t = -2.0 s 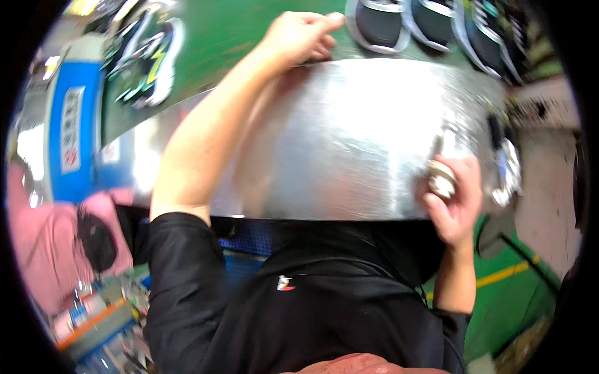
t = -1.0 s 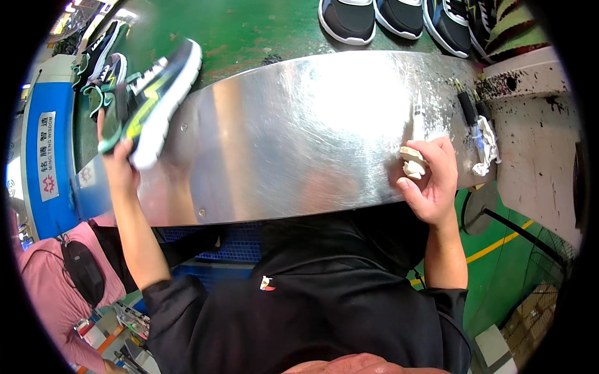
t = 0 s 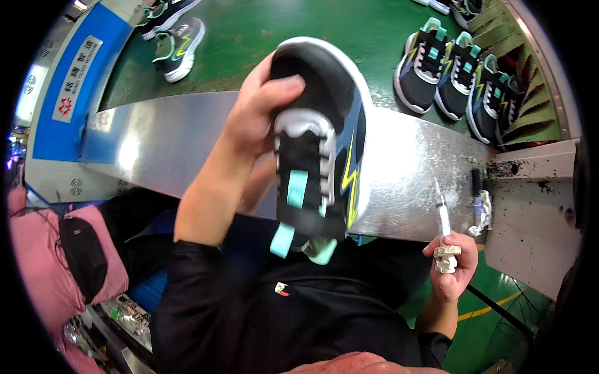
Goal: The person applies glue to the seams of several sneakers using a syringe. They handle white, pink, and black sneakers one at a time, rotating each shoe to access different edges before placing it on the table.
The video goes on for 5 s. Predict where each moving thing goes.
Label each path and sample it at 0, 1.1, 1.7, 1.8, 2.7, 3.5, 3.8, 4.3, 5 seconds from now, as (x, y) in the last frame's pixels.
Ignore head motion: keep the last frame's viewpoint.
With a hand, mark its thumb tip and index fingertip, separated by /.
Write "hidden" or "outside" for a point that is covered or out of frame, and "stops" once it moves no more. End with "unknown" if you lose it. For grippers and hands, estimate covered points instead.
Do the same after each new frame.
clear glue syringe with taped plunger: (445, 229) (394, 182) (411, 192) (410, 192) (393, 208) (384, 250) (382, 254) (371, 248) (352, 237)
black sneaker with blue and yellow trim: (316, 150) (267, 168) (271, 152) (276, 150) (318, 142) (311, 172) (307, 171) (291, 177) (285, 207)
left hand: (306, 84)/(319, 62) (296, 185)/(317, 109) (288, 156)/(299, 85) (286, 149)/(297, 83) (265, 106)/(298, 86) (259, 81)/(276, 82) (260, 78)/(280, 82) (227, 110)/(249, 110) (231, 248)/(247, 217)
right hand: (441, 286)/(447, 237) (525, 272)/(437, 207) (494, 272)/(446, 227) (487, 272)/(441, 228) (442, 277)/(406, 235) (421, 308)/(395, 275) (417, 308)/(393, 276) (381, 307)/(375, 274) (347, 297)/(349, 263)

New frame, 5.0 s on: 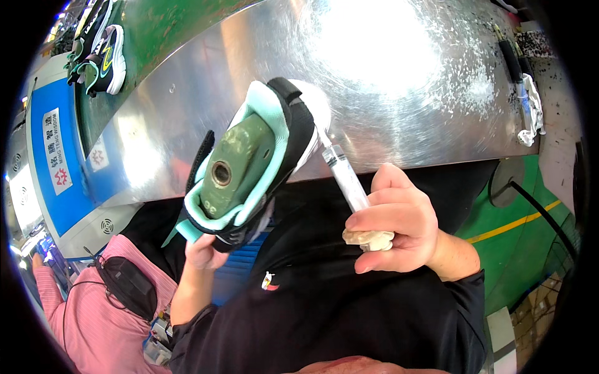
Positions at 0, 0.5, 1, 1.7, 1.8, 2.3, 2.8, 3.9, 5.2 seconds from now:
clear glue syringe with taped plunger: (347, 182) (345, 197) (334, 210) (397, 299) (415, 307) (451, 302) (439, 278) (437, 89) (429, 83)
black sneaker with blue and yellow trim: (253, 164) (265, 163) (255, 160) (289, 160) (293, 161) (322, 153) (328, 138) (221, 53) outside
left hand: (214, 234)/(231, 185) (262, 257)/(285, 197) (276, 261)/(317, 198) (326, 241)/(333, 240) (340, 239)/(352, 233) (379, 227)/(402, 201) (398, 205)/(421, 179) (197, 140)/(218, 96) (112, 76)/(117, 72)
right hand: (354, 278)/(350, 225) (351, 293)/(346, 245) (347, 305)/(338, 259) outside/(392, 345) outside/(405, 351) (408, 369)/(428, 340) (402, 305)/(412, 304) (418, 132)/(434, 95) (410, 139)/(421, 107)

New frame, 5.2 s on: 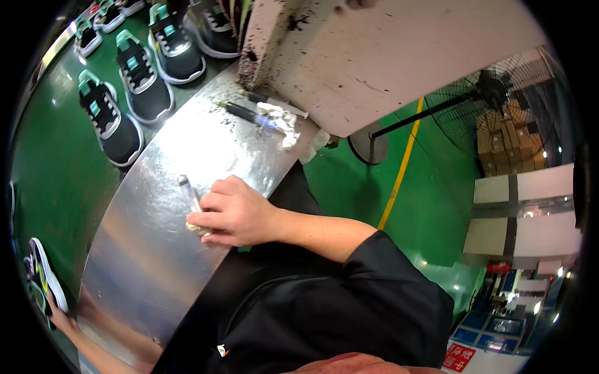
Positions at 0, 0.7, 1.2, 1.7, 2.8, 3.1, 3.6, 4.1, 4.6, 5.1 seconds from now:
clear glue syringe with taped plunger: (192, 201) (240, 198) (216, 228) (109, 301) (91, 327) (101, 312) (122, 289) (147, 282) (183, 287) (203, 285)
black sneaker with blue and yellow trim: (43, 280) (103, 292) (104, 293) (98, 328) (99, 338) (97, 330) (91, 321) (96, 306) (117, 289) (129, 286)
left hand: (50, 289)/(50, 284) (69, 288)/(74, 276) (62, 286)/(58, 268) (95, 315)/(62, 274) (105, 339)/(70, 282) (101, 325)/(66, 273) (83, 311)/(68, 272) (71, 302)/(66, 268) (63, 283)/(65, 259) (65, 272)/(66, 254)
right hand: (211, 239)/(194, 222) (245, 240)/(231, 211) (237, 266)/(216, 241) outside/(117, 333) unknown

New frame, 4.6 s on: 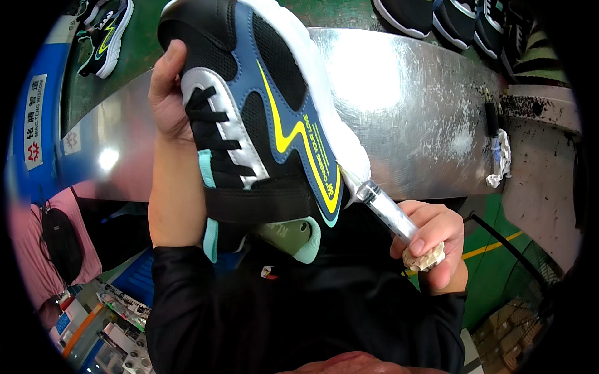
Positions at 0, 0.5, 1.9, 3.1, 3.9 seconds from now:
clear glue syringe with taped plunger: (389, 213) (388, 222) (348, 201) (399, 302) (420, 290)
black sneaker with blue and yellow trim: (260, 122) (259, 129) (254, 170) (289, 180) (332, 170)
left hand: (157, 47)/(200, 23) (174, 39)/(204, 22) (223, 257)/(235, 206) (314, 261)/(334, 242) (377, 228)/(401, 204)
right hand: (441, 298)/(411, 250) (428, 294)/(405, 254) (346, 273)/(349, 242) (397, 371)/(396, 339) (383, 329)/(400, 318)

